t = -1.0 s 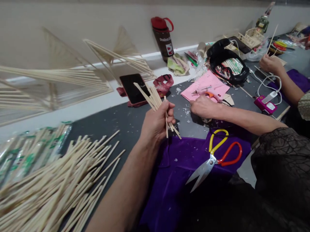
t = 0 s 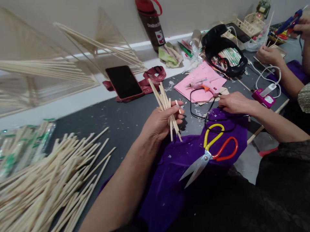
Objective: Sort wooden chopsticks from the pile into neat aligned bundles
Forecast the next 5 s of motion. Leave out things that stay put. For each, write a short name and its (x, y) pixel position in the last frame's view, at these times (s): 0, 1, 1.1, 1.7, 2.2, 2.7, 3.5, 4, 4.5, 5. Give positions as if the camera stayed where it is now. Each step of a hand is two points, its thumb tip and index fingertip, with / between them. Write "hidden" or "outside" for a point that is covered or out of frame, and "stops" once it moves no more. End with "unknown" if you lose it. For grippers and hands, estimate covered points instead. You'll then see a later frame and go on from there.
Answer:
bundle of wooden chopsticks: (167, 109) (170, 109) (171, 108) (165, 91) (144, 96) (163, 101) (120, 104) (133, 107) (140, 108) (142, 109)
single wooden chopstick: hidden (211, 103) (208, 102) (194, 104) (180, 109) (187, 114) hidden hidden hidden hidden
single wooden chopstick: hidden hidden hidden hidden hidden hidden hidden (219, 115) (225, 114) (223, 105)
left hand: (183, 108)/(183, 104) (190, 110)/(187, 110) (190, 110)/(189, 108) (187, 88)/(180, 93) (168, 87)/(165, 94) (183, 98)/(180, 101) (135, 95)/(138, 98) (154, 102)/(152, 106) (158, 106)/(157, 108) (163, 107)/(160, 109)
right hand: (225, 108)/(222, 108) (224, 102)/(225, 104) (220, 103)/(221, 105) (208, 111)/(207, 111) (209, 114)/(208, 111) (205, 103)/(205, 104) (222, 114)/(218, 109) (232, 125)/(231, 123) (235, 121)/(240, 122) (229, 105)/(229, 107)

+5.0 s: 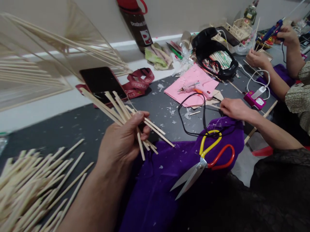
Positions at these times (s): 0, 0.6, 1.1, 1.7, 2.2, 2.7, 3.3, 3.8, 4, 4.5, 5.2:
bundle of wooden chopsticks: (126, 117) (154, 79) (138, 83) (9, 114) hidden hidden hidden hidden hidden hidden hidden
pink hot glue gun: (195, 89) (195, 89) (195, 89) (195, 89) (195, 89) (195, 89) (197, 88) (179, 86) (179, 94) (195, 117) (133, 110)
single wooden chopstick: (217, 108) (206, 85) (178, 103) hidden hidden hidden hidden hidden hidden hidden hidden
left hand: (151, 114)/(148, 116) (173, 78)/(170, 77) (166, 82)/(158, 85) outside/(4, 98) outside unknown
right hand: (222, 108)/(223, 110) (203, 87)/(204, 87) (160, 94)/(170, 101) (180, 110)/(192, 115) (175, 122)/(187, 125) (191, 96)/(199, 103) (204, 92)/(209, 94) (194, 101)/(196, 99) (206, 91)/(209, 101) (187, 86)/(182, 105) (211, 89)/(214, 86)

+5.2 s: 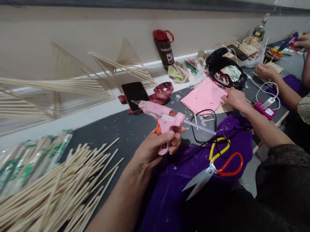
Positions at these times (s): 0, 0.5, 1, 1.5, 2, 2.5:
pink hot glue gun: (162, 117) (170, 121) (168, 120) (175, 122) (176, 123) (173, 121)
pink paper sheet: (204, 97) (203, 96) (203, 95) (204, 94) (213, 75) (206, 73)
tan paper piece: (222, 108) (222, 108) (223, 105) (224, 102) (225, 98) hidden
left hand: (176, 133)/(183, 132) (184, 133)/(189, 132) (183, 129)/(185, 130) (189, 132)/(191, 132) (190, 131)/(192, 131) (188, 131)/(189, 130)
right hand: (221, 99)/(224, 96) (220, 98)/(224, 98) (219, 98)/(224, 95) (220, 95)/(220, 94) (224, 68)/(222, 61) (216, 59)/(210, 55)

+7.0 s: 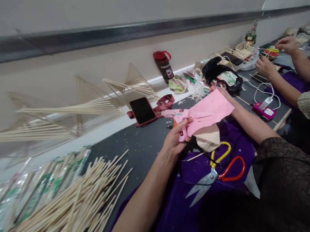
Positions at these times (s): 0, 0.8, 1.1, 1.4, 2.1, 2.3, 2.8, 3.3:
pink hot glue gun: (178, 119) (192, 106) (211, 106) (218, 111) (219, 115) (220, 114) (219, 113) hidden
pink paper sheet: (209, 111) (203, 114) (205, 116) (206, 111) (204, 109) (203, 108) (204, 106) (204, 106)
tan paper piece: (208, 137) (215, 128) (222, 127) (220, 127) (215, 126) stops
left hand: (190, 120)/(191, 120) (202, 114)/(202, 114) (210, 125)/(210, 122) (215, 124)/(215, 116) unknown
right hand: (207, 84)/(206, 93) (195, 103)/(203, 108) (210, 103)/(219, 105) (220, 107)/(229, 109) (222, 115)/(227, 114) (222, 113)/(225, 111) (214, 115)/(214, 116) (176, 122)/(176, 122)

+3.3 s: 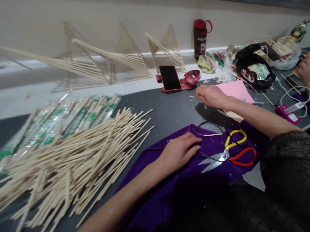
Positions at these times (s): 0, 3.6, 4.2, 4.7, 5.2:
left hand: (199, 146)/(203, 142) (214, 88)/(210, 79) (227, 67)/(226, 67) (218, 69)/(217, 72) unknown
right hand: (200, 99)/(199, 99) (232, 66)/(229, 68) (228, 64)/(225, 66) (270, 60)/(266, 59) (234, 104)/(231, 108)

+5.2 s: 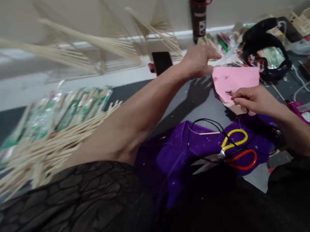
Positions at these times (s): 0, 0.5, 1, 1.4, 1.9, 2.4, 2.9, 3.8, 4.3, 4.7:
pile of loose wooden chopsticks: (48, 151) (48, 151) (48, 151) (54, 169) (76, 157) (61, 158) (80, 154) (63, 166) (26, 186) (26, 186)
right hand: (233, 100)/(231, 104) (159, 144)/(160, 143) (190, 95)/(192, 94) (188, 89)/(193, 89) (134, 110)/(141, 110) (125, 116)/(132, 114) (136, 122)/(141, 121) (44, 158)/(53, 153) (54, 165)/(74, 161) (82, 160)/(106, 155)

